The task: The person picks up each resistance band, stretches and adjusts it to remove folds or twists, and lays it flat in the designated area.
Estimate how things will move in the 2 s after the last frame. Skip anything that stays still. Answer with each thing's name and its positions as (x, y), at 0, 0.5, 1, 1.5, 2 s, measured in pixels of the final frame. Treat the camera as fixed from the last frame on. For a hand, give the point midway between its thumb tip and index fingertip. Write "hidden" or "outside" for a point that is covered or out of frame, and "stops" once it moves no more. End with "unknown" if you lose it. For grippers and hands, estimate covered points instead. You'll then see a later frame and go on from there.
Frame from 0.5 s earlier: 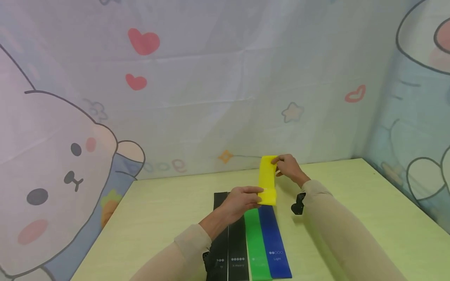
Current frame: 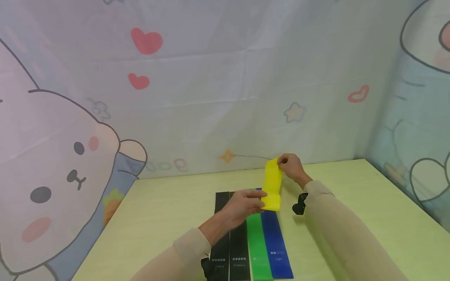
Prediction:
yellow resistance band: (272, 185) (278, 188) (277, 191) (276, 194) (280, 196)
left hand: (262, 196) (268, 205) (269, 214) (272, 217) (277, 223)
right hand: (274, 163) (273, 154) stops

